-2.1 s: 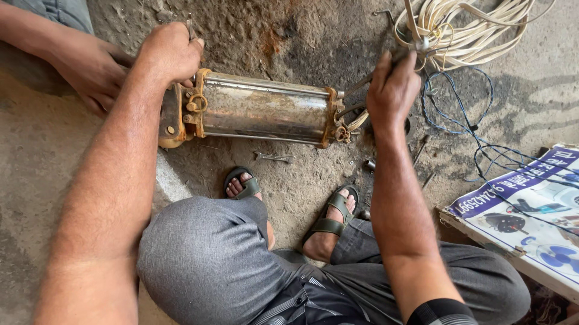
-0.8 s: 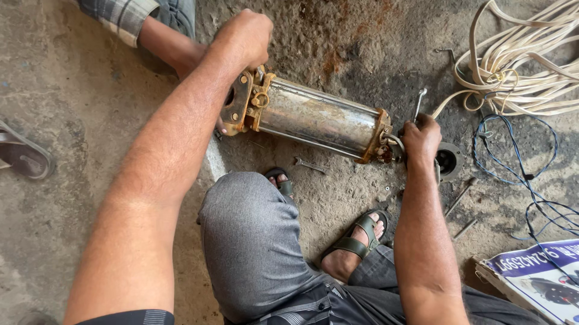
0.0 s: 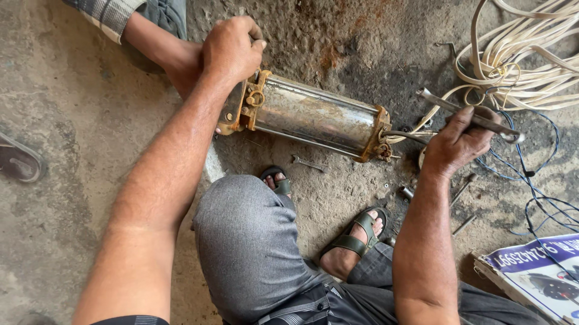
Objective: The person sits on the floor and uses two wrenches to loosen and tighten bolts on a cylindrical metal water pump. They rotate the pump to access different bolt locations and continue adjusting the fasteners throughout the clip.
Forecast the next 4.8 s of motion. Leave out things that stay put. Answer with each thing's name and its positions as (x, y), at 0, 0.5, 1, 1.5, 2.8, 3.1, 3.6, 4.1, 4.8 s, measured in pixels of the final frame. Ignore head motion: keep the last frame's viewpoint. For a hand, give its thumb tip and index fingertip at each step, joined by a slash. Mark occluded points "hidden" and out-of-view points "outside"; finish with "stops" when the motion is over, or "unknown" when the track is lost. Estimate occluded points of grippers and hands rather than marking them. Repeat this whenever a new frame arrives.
long offset ring wrench: (470, 116) (434, 124) (440, 84) (421, 78) (418, 128) (425, 109) (421, 75) (464, 52) (387, 115)
silver open-end wrench: (252, 50) (249, 48) (250, 52) (250, 45) hidden hidden hidden hidden (229, 22)
left hand: (262, 45)/(258, 41) (250, 50)/(254, 43) (248, 50)/(254, 42) (246, 44)/(253, 33) (243, 42)/(252, 35) (245, 44)/(255, 44) (247, 53)/(259, 54) (256, 52)/(259, 34) (237, 30)/(221, 21)
right hand: (472, 111)/(468, 112) (438, 115)/(433, 119) (438, 72)/(429, 83) (429, 52)/(430, 65) (421, 118)/(414, 120) (427, 98)/(423, 102) (423, 45)/(423, 66) (457, 22)/(456, 36) (363, 126)/(397, 108)

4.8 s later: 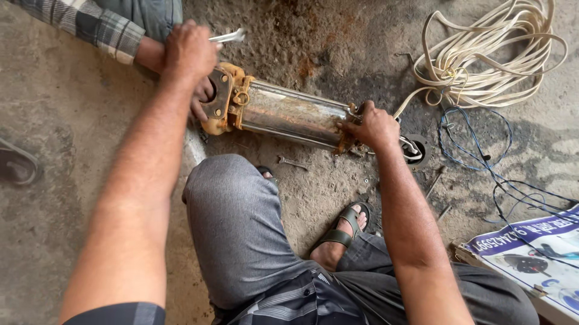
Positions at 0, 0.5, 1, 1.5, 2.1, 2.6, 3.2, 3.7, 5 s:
rusty cylindrical metal water pump: (280, 112) (280, 117) (279, 124) (276, 131) (275, 137) stops
long offset ring wrench: (360, 117) (358, 124) (354, 147) (344, 177) (342, 187) (367, 182) (389, 170) (363, 151) (366, 150)
silver open-end wrench: (217, 39) (232, 60) (219, 63) (210, 92) (212, 98) (246, 76) (251, 82) (240, 83) (244, 79)
left hand: (224, 45)/(210, 38) (226, 69)/(220, 66) (221, 74)/(208, 80) (213, 100)/(204, 110) (214, 108)/(205, 104) (247, 75)/(244, 74) (255, 73)/(254, 70) (251, 86)/(238, 100) (252, 86)/(241, 97)
right hand: (340, 128)/(369, 111) (337, 138)/(363, 115) (331, 160)/(363, 128) (331, 189)/(360, 157) (321, 192)/(354, 168) (363, 175)/(363, 184) (386, 162)/(379, 169) (350, 154)/(349, 151) (351, 147)/(351, 146)

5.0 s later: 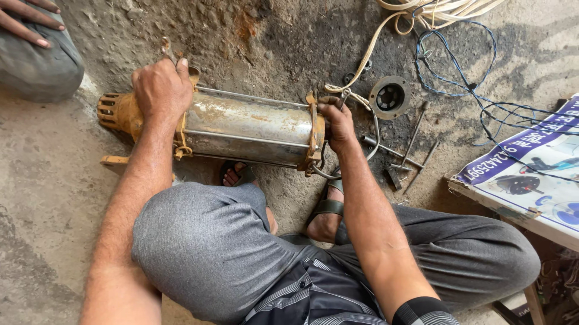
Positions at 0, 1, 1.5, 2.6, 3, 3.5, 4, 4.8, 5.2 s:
long offset ring wrench: (337, 104) (349, 111) (367, 107) (335, 66) (354, 69) (367, 87) (349, 108) (334, 70) (356, 95)
silver open-end wrench: (170, 56) (167, 50) (173, 61) (175, 67) (175, 64) (171, 60) (172, 61) (175, 64) (173, 60)
left hand: (184, 62)/(176, 80) (180, 43)/(176, 71) (186, 63)/(182, 81) (186, 69)/(180, 91) (187, 69)/(181, 86) (184, 65)/(177, 83) stops
right hand: (319, 105)/(319, 102) (350, 98)/(338, 106) (371, 101)/(365, 100) (329, 41)/(332, 59) (349, 54)/(352, 64) (346, 92)/(346, 95) (333, 104)/(333, 105) (331, 70)/(336, 76) (341, 94)/(338, 99)

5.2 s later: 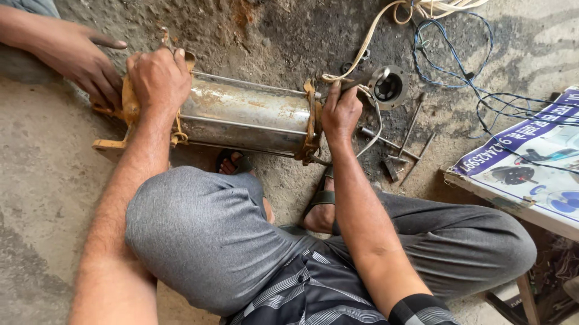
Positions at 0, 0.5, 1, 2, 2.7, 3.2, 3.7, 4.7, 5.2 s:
long offset ring wrench: (353, 85) (345, 56) (353, 59) (377, 97) (381, 98) (377, 97) (371, 93) (349, 78) (329, 58)
silver open-end wrench: (167, 46) (168, 52) (173, 46) (171, 49) (180, 60) (184, 57) stops
left hand: (180, 51)/(173, 67) (181, 57)/(174, 75) (183, 51)/(179, 66) (164, 48)/(156, 48) (170, 68)/(170, 64) (178, 68)/(178, 60) (182, 60)/(180, 50) (186, 64)/(177, 55) (182, 70)/(178, 59)
right hand: (338, 83)/(336, 89) (330, 57)/(333, 64) (342, 53)/(343, 63) (373, 90)/(367, 90) (375, 91)/(371, 88) (371, 89)/(367, 89) (364, 85)/(360, 87) (342, 62)/(343, 61) (314, 47)/(323, 60)

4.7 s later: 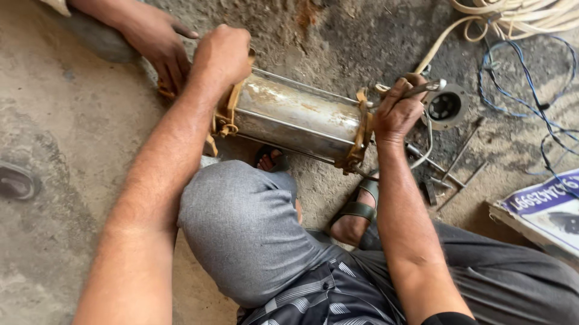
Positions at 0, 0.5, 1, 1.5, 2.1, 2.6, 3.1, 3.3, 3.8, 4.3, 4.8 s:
long offset ring wrench: (409, 93) (386, 69) (415, 91) (406, 88) (387, 66) (409, 105) (410, 69) (395, 62) (416, 74) (410, 73) (384, 66)
left hand: (248, 60)/(241, 50) (243, 65)/(240, 54) stops
right hand: (405, 76)/(405, 75) (372, 56)/(379, 70) (414, 73)/(407, 80) (406, 74)/(407, 71) (383, 43)/(383, 59) (410, 90)/(401, 92) (410, 51)/(409, 51) (390, 32)/(400, 40) (425, 48)/(417, 54) (411, 50)/(408, 50) (378, 40)/(386, 44)

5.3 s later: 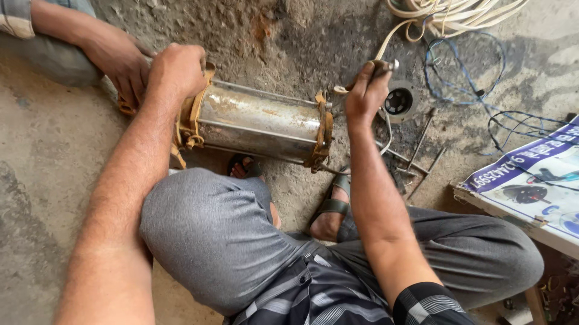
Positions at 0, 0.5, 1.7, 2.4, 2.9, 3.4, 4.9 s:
long offset ring wrench: (369, 78) (361, 99) (369, 93) (388, 84) (359, 111) (357, 109) (456, 184)
left hand: (196, 78)/(200, 67) (197, 73)/(201, 64) (199, 76)/(201, 62) (197, 80)/(200, 66) (197, 84)/(201, 71) (199, 84)/(200, 69) (191, 74)/(183, 62)
right hand: (369, 61)/(366, 65) (360, 81)/(363, 79) (368, 76)/(363, 80) (401, 52)/(388, 59) (361, 101)/(353, 103) (360, 87)/(345, 89) (406, 242)/(433, 226)

